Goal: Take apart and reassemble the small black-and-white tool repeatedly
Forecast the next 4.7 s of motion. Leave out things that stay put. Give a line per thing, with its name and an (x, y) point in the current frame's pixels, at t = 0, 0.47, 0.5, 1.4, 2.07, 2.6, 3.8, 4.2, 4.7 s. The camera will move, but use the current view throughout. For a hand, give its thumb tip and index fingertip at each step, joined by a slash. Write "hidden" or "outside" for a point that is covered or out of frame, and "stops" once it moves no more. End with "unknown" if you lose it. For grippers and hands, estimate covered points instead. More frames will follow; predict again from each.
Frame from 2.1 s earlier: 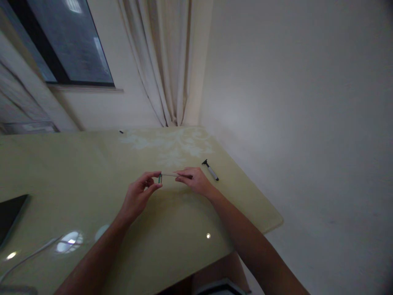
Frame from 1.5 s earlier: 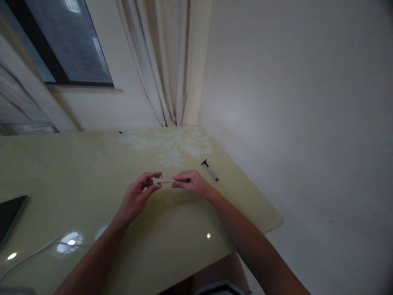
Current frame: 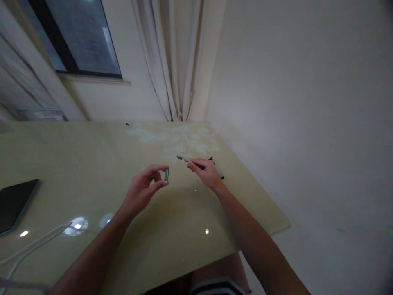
white toothbrush with dark bristles: (190, 161) (181, 169) (180, 169) (221, 155) (222, 163) (221, 164) (229, 167) (228, 165) (172, 167)
small razor blade cartridge: (166, 175) (166, 174) (166, 174) (194, 176) (203, 170) (203, 169) (144, 168) stops
left hand: (168, 180)/(168, 168) (167, 179)/(167, 169) (167, 179)/(167, 169) (192, 179)/(191, 172) (202, 172)/(199, 167) (200, 172)/(198, 167) (147, 171)/(146, 166) (149, 170)/(147, 165) (145, 170)/(144, 165)
right hand: (187, 164)/(185, 162) (179, 173)/(176, 168) (179, 174)/(175, 169) (221, 157)/(217, 160) (225, 164)/(222, 163) (219, 158)/(220, 159) (167, 160)/(172, 160) (228, 167)/(227, 163) (174, 169)/(172, 165)

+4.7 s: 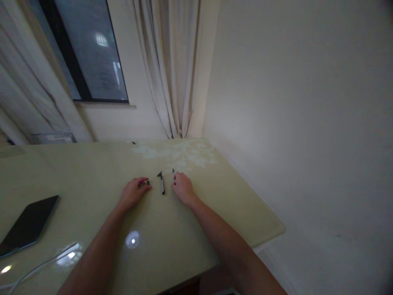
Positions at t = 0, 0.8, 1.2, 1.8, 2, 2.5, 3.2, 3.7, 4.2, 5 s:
black and silver razor handle: (162, 184) (162, 184) (161, 183) (170, 179) (184, 182) (183, 194) (183, 195) (206, 168) (218, 166) (192, 182)
small razor blade cartridge: (148, 183) (148, 183) (148, 183) (148, 183) (148, 183) (148, 183) (148, 183) (148, 183) (148, 183) (160, 180)
small razor blade cartridge: (159, 174) (159, 174) (158, 173) (169, 165) (185, 169) (172, 185) (171, 192) (189, 183) (207, 181) (207, 181)
left hand: (149, 185)/(148, 180) (147, 183)/(146, 181) (163, 186)/(155, 194) (169, 188)/(165, 197) (178, 194)/(175, 204) (170, 191)/(172, 181) (165, 198)/(168, 189) (189, 189)/(185, 181) (198, 189)/(195, 180) (163, 185)/(161, 178)
right hand: (176, 183)/(174, 179) (174, 185)/(177, 181) (186, 175)/(187, 183) (180, 175)/(172, 184) (178, 180)/(173, 187) (177, 188)/(175, 203) (175, 194)/(177, 207) (205, 160)/(197, 172) (217, 156)/(210, 167) (189, 174)/(184, 188)

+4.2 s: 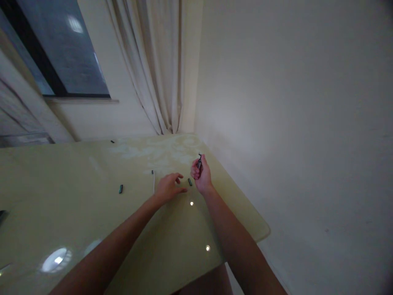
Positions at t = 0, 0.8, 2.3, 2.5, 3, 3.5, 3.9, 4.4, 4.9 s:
black and silver razor handle: (200, 165) (173, 186) (172, 198) (171, 198) (167, 193) stops
small razor blade cartridge: (121, 188) (137, 184) (155, 198) (154, 198) (148, 189) stops
left hand: (183, 189)/(181, 179) (140, 190)/(139, 181) (155, 196)/(160, 194) (156, 198)/(161, 192) (149, 196)/(153, 181) (150, 196)/(153, 182) (150, 196)/(154, 182) (152, 196)/(153, 183) (154, 198)/(155, 184)
right hand: (202, 153)/(194, 165) (167, 176)/(163, 191) (158, 200)/(158, 195) (157, 200)/(157, 193) (157, 195)/(160, 194) (157, 197)/(161, 196) stops

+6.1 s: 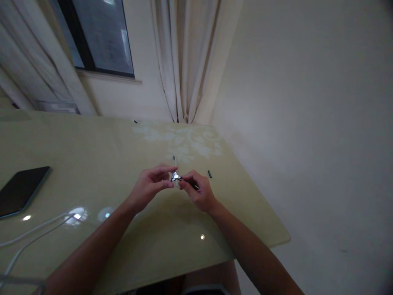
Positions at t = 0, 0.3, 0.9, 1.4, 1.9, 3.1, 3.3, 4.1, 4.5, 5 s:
black and silver razor handle: (188, 183) (187, 179) (218, 164) (220, 172) hidden (222, 174) stops
white toothbrush with dark bristles: (176, 166) (176, 166) (175, 172) (172, 172) hidden (185, 173) (185, 174) (187, 175) (187, 172) (184, 177)
small razor blade cartridge: (173, 176) (173, 173) (212, 159) (215, 163) hidden (218, 163) stops
small razor blade cartridge: (210, 174) (210, 174) (210, 174) (210, 174) (210, 174) (180, 180) (180, 180) (182, 184) (175, 175) (171, 172)
left hand: (175, 184)/(176, 170) (176, 182)/(176, 169) (180, 180)/(170, 185) (168, 181)/(163, 189) (206, 178)/(201, 180) (180, 185)/(178, 176) (182, 185)/(178, 177) (182, 189)/(182, 177) (178, 181)/(175, 172) (173, 176)/(171, 166)
right hand: (180, 183)/(181, 183) (181, 181)/(183, 181) (216, 162)/(213, 166) (216, 165)/(218, 169) (215, 151)/(209, 160) (179, 178)/(178, 182) (179, 178)/(178, 182) (177, 185)/(179, 184) (188, 169)/(181, 179) (186, 173)/(183, 179)

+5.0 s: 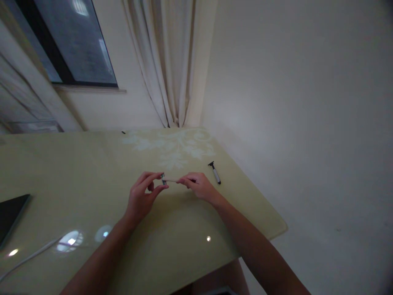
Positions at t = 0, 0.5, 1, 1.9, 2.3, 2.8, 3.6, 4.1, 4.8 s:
right hand: (180, 177)/(178, 183) (177, 178)/(177, 185) (178, 177)/(177, 181) (181, 176)/(180, 178) (181, 177)/(180, 178) (181, 174)/(183, 176) (181, 174)/(185, 177) (180, 176)/(182, 179) (178, 176)/(182, 179)

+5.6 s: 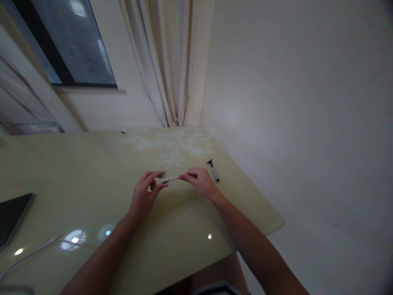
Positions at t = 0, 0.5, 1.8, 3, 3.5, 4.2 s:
white toothbrush with dark bristles: (179, 177) (181, 173) (181, 178) (180, 179) (180, 172) (207, 152)
right hand: (178, 174)/(181, 178) (179, 173)/(183, 175) (180, 175)/(182, 177) (178, 176)/(182, 179) (180, 173)/(184, 177) (208, 154)/(204, 157)

